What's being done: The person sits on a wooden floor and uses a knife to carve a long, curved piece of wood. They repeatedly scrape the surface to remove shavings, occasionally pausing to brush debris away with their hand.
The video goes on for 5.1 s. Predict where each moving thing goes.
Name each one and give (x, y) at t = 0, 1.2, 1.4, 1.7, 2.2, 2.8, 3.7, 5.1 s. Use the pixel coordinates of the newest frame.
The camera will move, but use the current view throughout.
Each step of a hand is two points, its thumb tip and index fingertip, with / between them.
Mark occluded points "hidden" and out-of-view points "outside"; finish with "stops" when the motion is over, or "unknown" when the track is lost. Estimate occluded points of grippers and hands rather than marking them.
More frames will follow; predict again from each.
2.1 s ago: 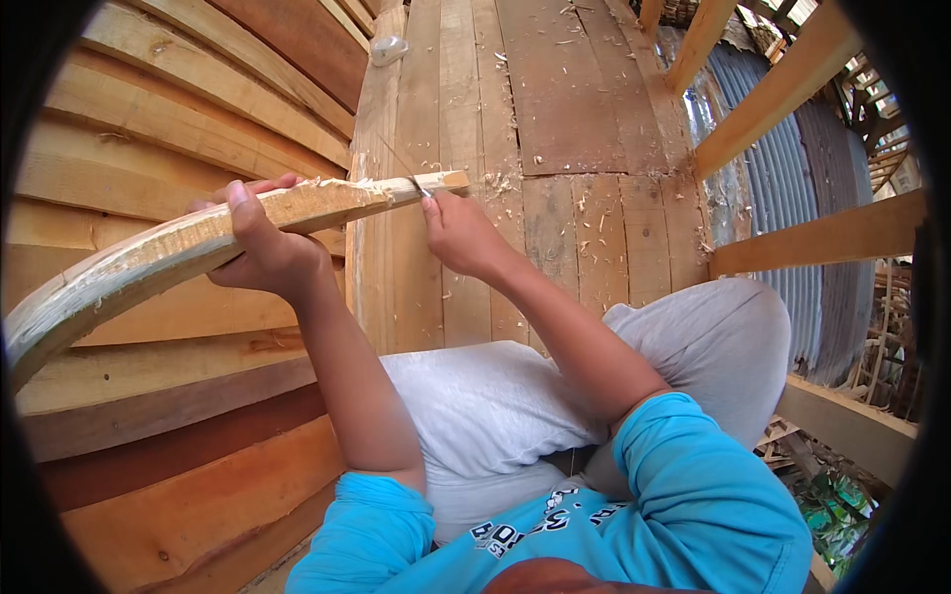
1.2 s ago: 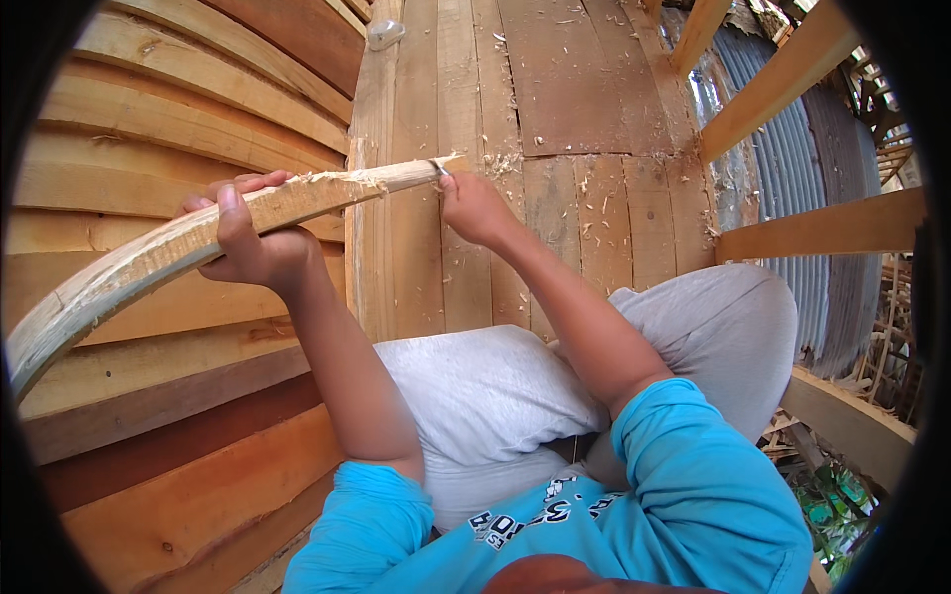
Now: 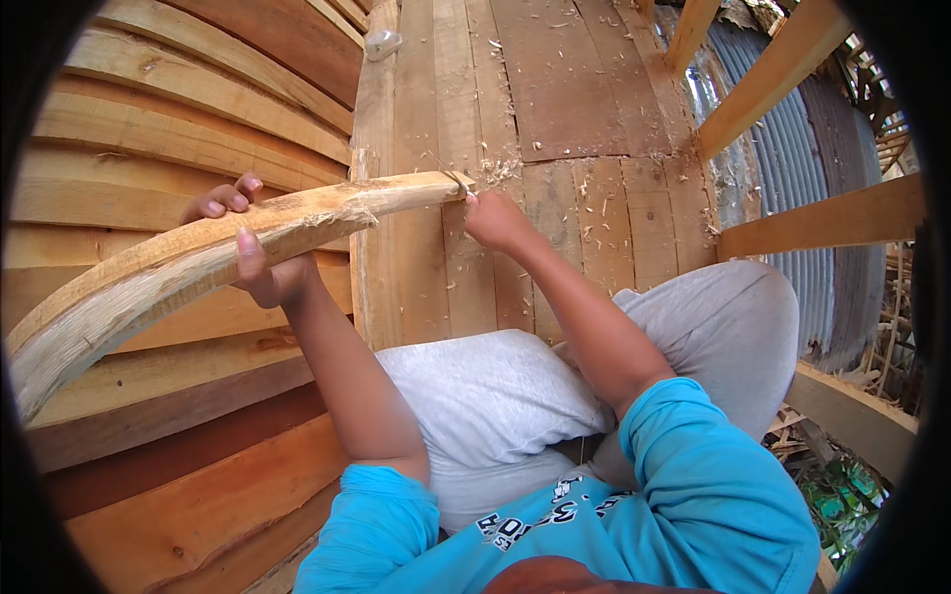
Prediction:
knife: (462, 186) (436, 189) (421, 187) (437, 187) (463, 180) (441, 180) (405, 178) (430, 178)
left hand: (249, 234)/(173, 214) (242, 223)/(204, 213) (248, 219)/(206, 211) (248, 218)/(206, 201) (258, 207)/(213, 188) (232, 225)/(207, 237) (215, 205)/(183, 223) (253, 233)/(223, 187)
right hand: (465, 198)/(477, 221) (442, 200)/(451, 217) (434, 201)/(443, 221) (444, 193)/(453, 213) (468, 198)/(476, 212) (445, 190)/(451, 210) (425, 197)/(433, 218) (437, 187)/(448, 208)

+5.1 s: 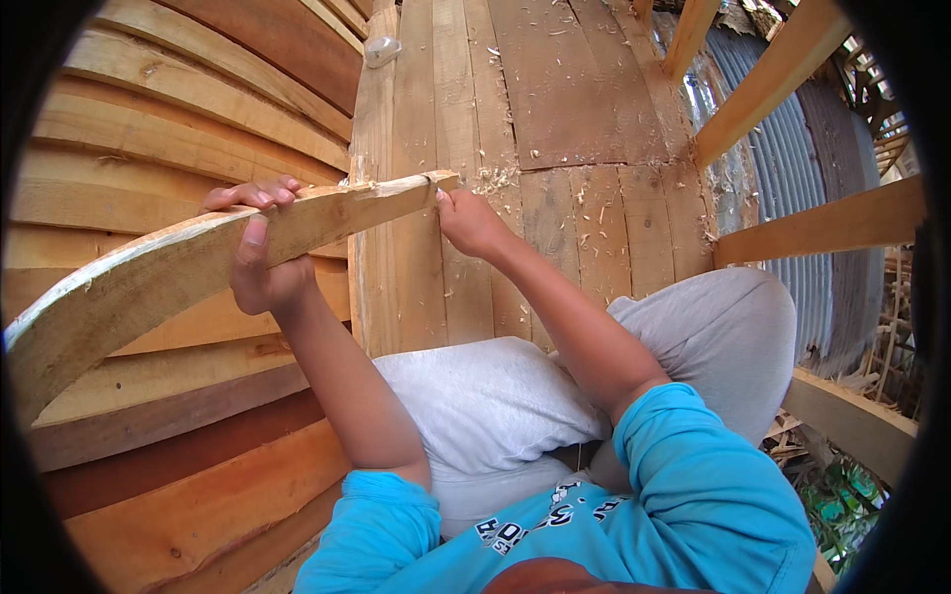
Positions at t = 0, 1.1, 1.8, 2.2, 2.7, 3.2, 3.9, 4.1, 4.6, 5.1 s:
knife: (431, 183) (383, 199) (419, 187) (410, 186) (429, 178) (406, 187) (417, 183) (379, 193) (420, 178) (415, 186)
left hand: (252, 235)/(222, 189) (216, 210)/(198, 212) (220, 209)/(211, 204) (233, 207)/(216, 195) (221, 197)/(227, 198) (213, 202)/(226, 204) (226, 191)/(238, 194) (217, 207)/(227, 206) (223, 199)/(233, 198) (229, 204)/(225, 207)
right hand: (437, 192)/(448, 213) (407, 211)/(422, 229) (431, 196)/(442, 217) (424, 189)/(436, 211) (436, 194)/(445, 213) (420, 200)/(430, 224) (427, 193)/(437, 214) (401, 211)/(418, 231) (429, 192)/(439, 213) (431, 202)/(442, 224)

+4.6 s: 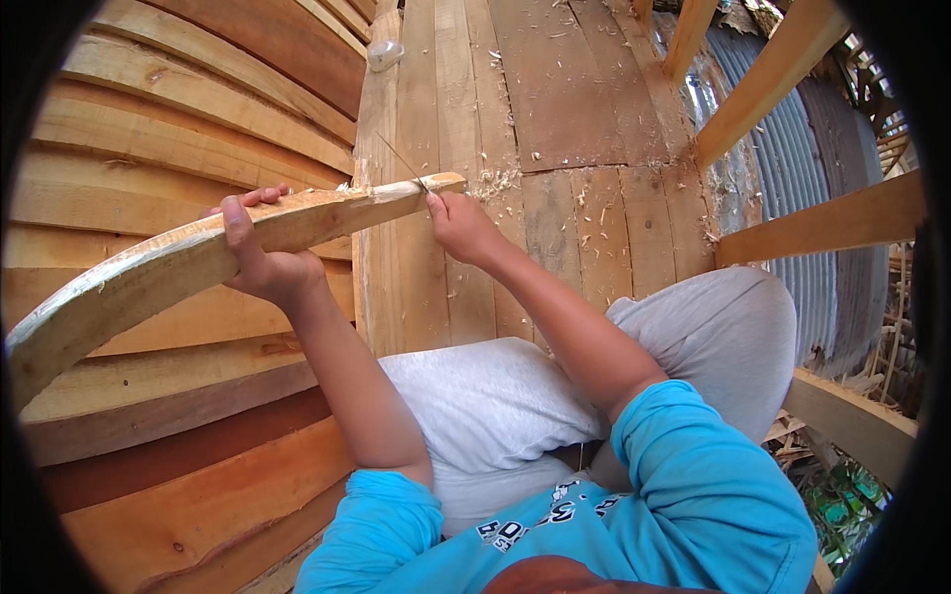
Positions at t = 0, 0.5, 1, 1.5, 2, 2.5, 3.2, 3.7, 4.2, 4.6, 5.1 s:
long curved piece of wood: (221, 245) (220, 252) (224, 249) (226, 252) (228, 250) (224, 256) (183, 278) (185, 283) (183, 291) stops
knife: (421, 183) (415, 190) (418, 173) (425, 183) (425, 180) (490, 140) (484, 212) (461, 289) stops
left hand: (227, 207)/(237, 205) (233, 211)/(229, 214) (242, 211)/(234, 202) (241, 223)/(230, 204) (252, 220)/(237, 201) (232, 225)/(224, 210) (193, 229)/(173, 235) (190, 238)/(170, 241) (183, 246)/(166, 246) stops
right hand: (429, 197)/(439, 217) (431, 207)/(442, 227) (435, 192)/(442, 213) (442, 187)/(449, 224) (435, 188)/(459, 219) (483, 148)/(505, 185) (495, 217)/(512, 213) (465, 257)/(483, 232) (479, 217)/(480, 206) (526, 187)/(525, 188) (691, 142)/(699, 137)

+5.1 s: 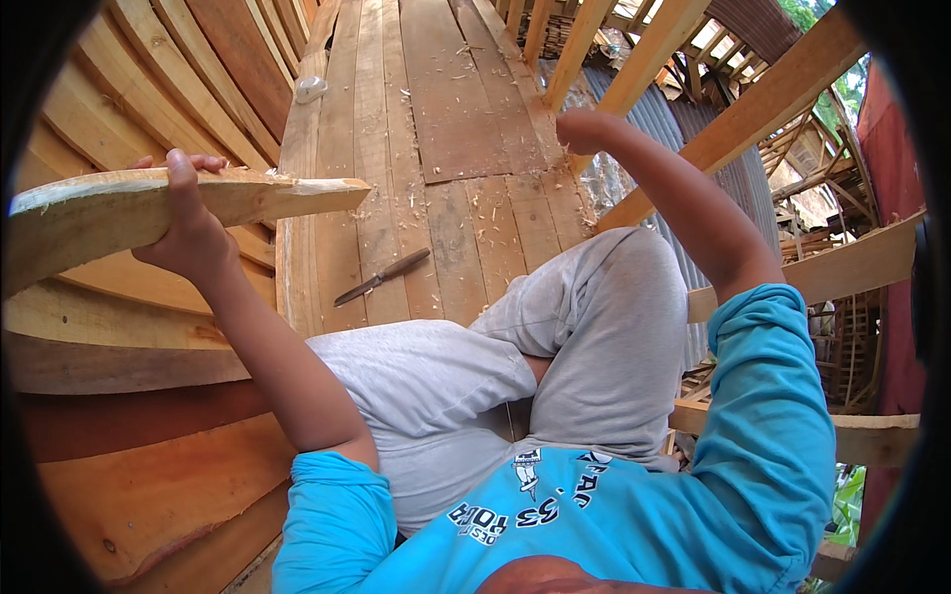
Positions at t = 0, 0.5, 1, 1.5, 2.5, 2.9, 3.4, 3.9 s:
left hand: (185, 150)/(155, 157) (182, 155)/(151, 163) (181, 151)/(155, 161) (188, 148)/(159, 157) (191, 152)/(160, 156) (193, 154)/(163, 156) (200, 142)/(173, 148) (182, 154)/(156, 159)
right hand: (571, 149)/(578, 145) (504, 261)/(492, 225) (488, 231)/(485, 192) (502, 198)/(513, 163) (420, 223)/(408, 187) (409, 235)/(411, 238) (553, 182)/(552, 184) (465, 194)/(456, 173)

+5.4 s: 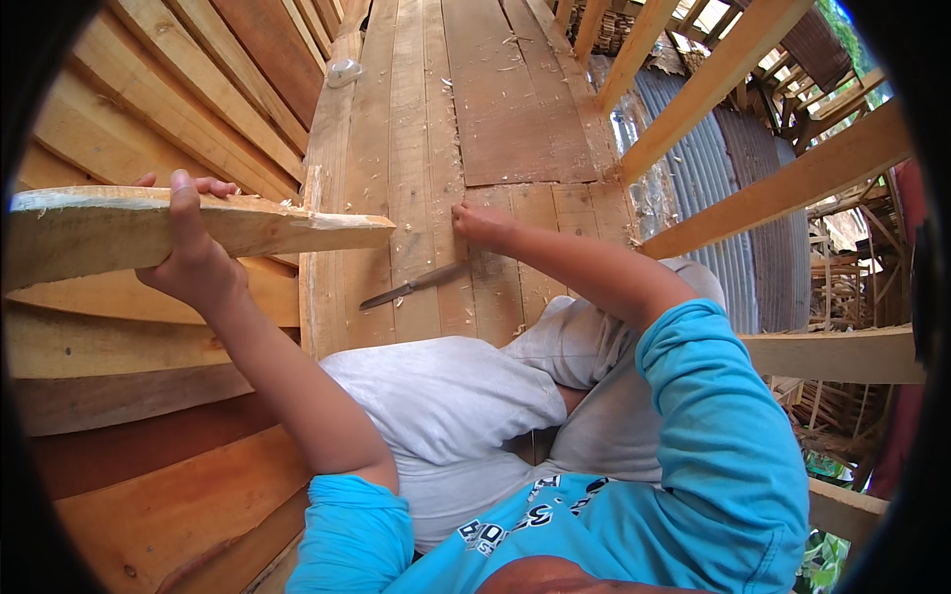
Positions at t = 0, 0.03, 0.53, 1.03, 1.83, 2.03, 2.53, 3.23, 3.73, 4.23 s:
long curved piece of wood: (175, 224) (173, 232) (172, 217) (177, 225) (169, 215) (173, 217) (177, 223) (256, 162) (241, 169) (223, 160)
knife: (413, 287) (413, 287) (413, 287) (413, 287) (422, 282) (435, 217) (545, 122) (515, 100) (561, 85) (512, 158)
left hand: (182, 179)/(154, 178) (182, 181)/(153, 181) (193, 166)/(169, 169) (192, 174)/(166, 172) (201, 165)/(172, 163) (200, 165)/(172, 163) (197, 174)/(170, 172) (308, 120)/(263, 103) (272, 133)/(241, 121) (312, 127)/(280, 127)
right hand: (463, 232)/(456, 225) (463, 235)/(459, 230) (601, 128)/(599, 131) (535, 209)/(521, 171) (462, 280)/(444, 274) (472, 215)/(453, 204) (561, 151)/(554, 127) (535, 123)/(521, 105) (560, 114)/(562, 101) (546, 171)/(522, 156)

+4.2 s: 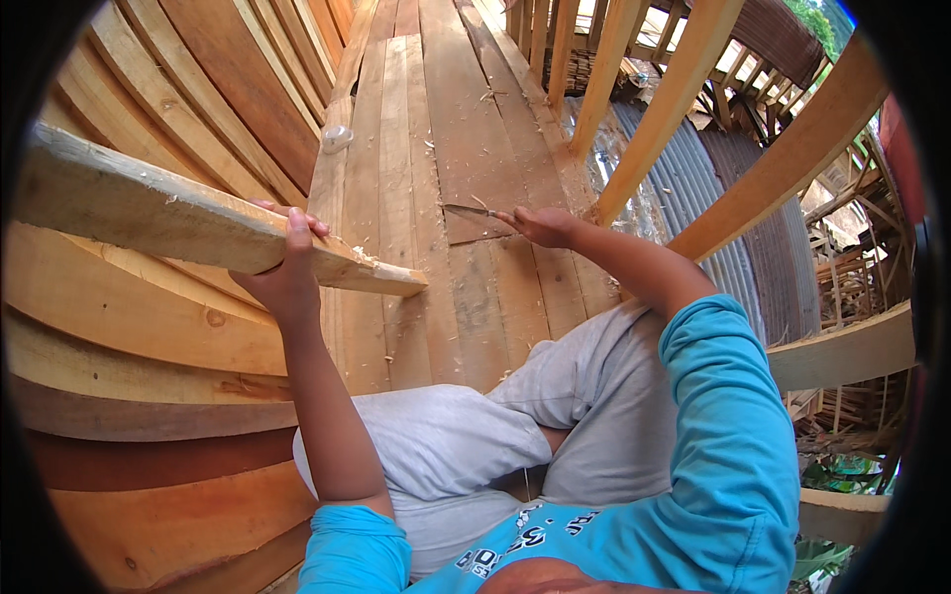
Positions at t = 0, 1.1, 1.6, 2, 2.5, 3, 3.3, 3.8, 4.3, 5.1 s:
long curved piece of wood: (230, 233) (218, 161) (258, 140) (258, 119) (281, 140) (226, 239) (243, 210) (236, 239) (248, 250) (250, 252)
knife: (490, 214) (523, 201) (532, 231) (525, 235) (521, 250) (446, 238) (427, 228) (402, 267) (394, 266) (423, 266)
left hand: (298, 207)/(274, 206) (309, 183)/(301, 191) (329, 163)/(326, 165) (323, 154)/(327, 157) (339, 153)/(334, 153) (311, 242)/(299, 227) (305, 215)/(287, 196) (260, 226)/(258, 215) (286, 251)/(283, 227) (267, 222)/(271, 227)
right hand: (528, 222)/(505, 210) (515, 213)/(521, 223) (504, 233)/(503, 242) (487, 246)/(497, 235) (500, 256)/(506, 259) (434, 257)/(440, 251) (432, 260)/(436, 249) (408, 294)/(421, 318) (415, 285)/(419, 308) (431, 283)/(431, 312)

